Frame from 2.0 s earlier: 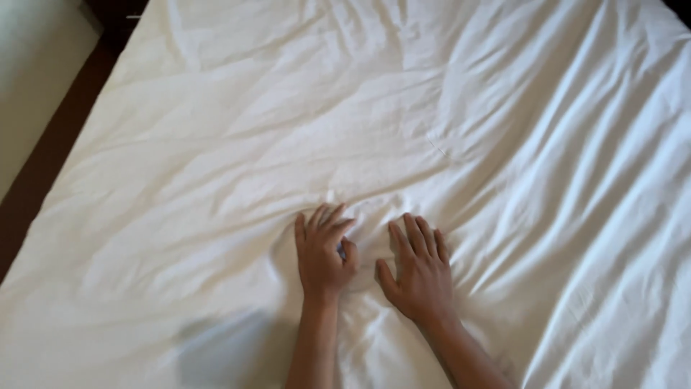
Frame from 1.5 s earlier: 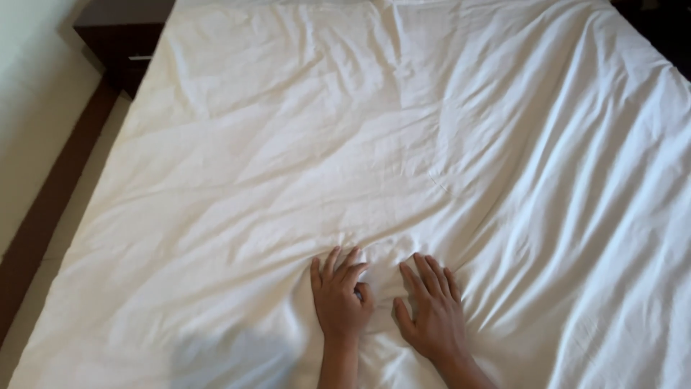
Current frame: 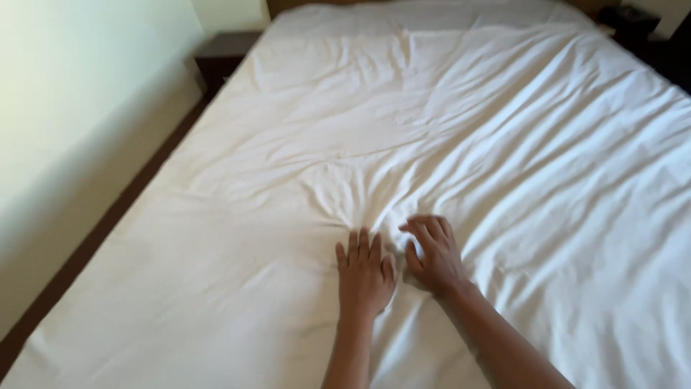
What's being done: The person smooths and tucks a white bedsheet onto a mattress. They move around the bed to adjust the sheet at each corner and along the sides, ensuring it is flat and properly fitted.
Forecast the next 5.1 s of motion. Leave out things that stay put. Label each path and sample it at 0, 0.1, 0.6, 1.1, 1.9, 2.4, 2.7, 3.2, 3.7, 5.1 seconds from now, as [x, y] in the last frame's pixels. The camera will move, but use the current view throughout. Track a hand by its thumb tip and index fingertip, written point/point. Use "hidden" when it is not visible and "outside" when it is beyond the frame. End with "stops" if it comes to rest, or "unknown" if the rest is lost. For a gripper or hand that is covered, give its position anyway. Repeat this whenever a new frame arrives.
white bedsheet: [383, 173] [400, 180] [441, 235] [474, 271] [524, 265] [553, 267] [558, 270] [529, 258] [544, 264] [533, 235]
left hand: [386, 260]/[375, 234] [391, 282]/[379, 254] outside/[421, 355] outside/[481, 379] outside/[577, 362] outside/[591, 342] outside outside outside outside
right hand: [412, 244]/[404, 229] [446, 274]/[438, 254] outside/[644, 363] outside/[663, 386] outside outside outside outside outside outside

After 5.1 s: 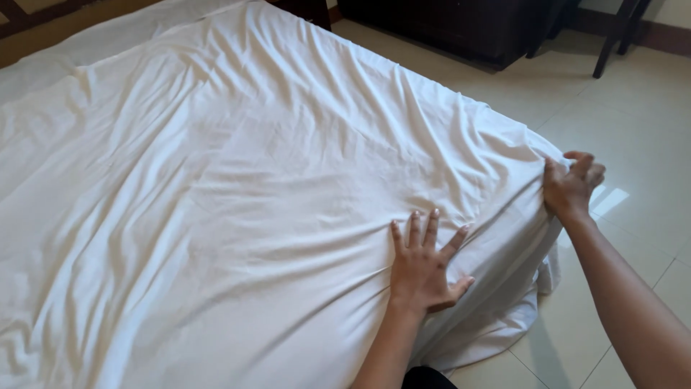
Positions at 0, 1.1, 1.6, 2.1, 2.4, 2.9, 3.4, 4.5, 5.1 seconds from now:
white bedsheet: [227, 184] [189, 213] [134, 218] [95, 261] [107, 268] [94, 277] [101, 269] [20, 313] outside
left hand: [471, 280]/[463, 226] [388, 273]/[370, 236] [144, 353]/[115, 333] [134, 388]/[135, 359] outside/[152, 371] [294, 365]/[271, 319] [318, 339]/[321, 307] outside outside

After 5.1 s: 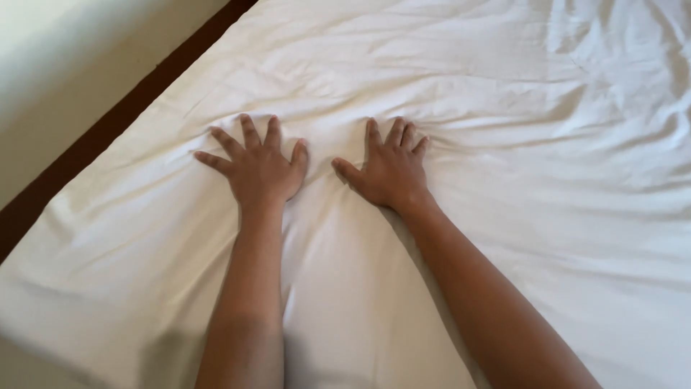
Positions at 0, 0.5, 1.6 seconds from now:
white bedsheet: [432, 119] [517, 134] outside
left hand: [301, 145]/[269, 118] [309, 176]/[315, 148] outside
right hand: [336, 164]/[377, 119] [364, 197]/[365, 176] outside

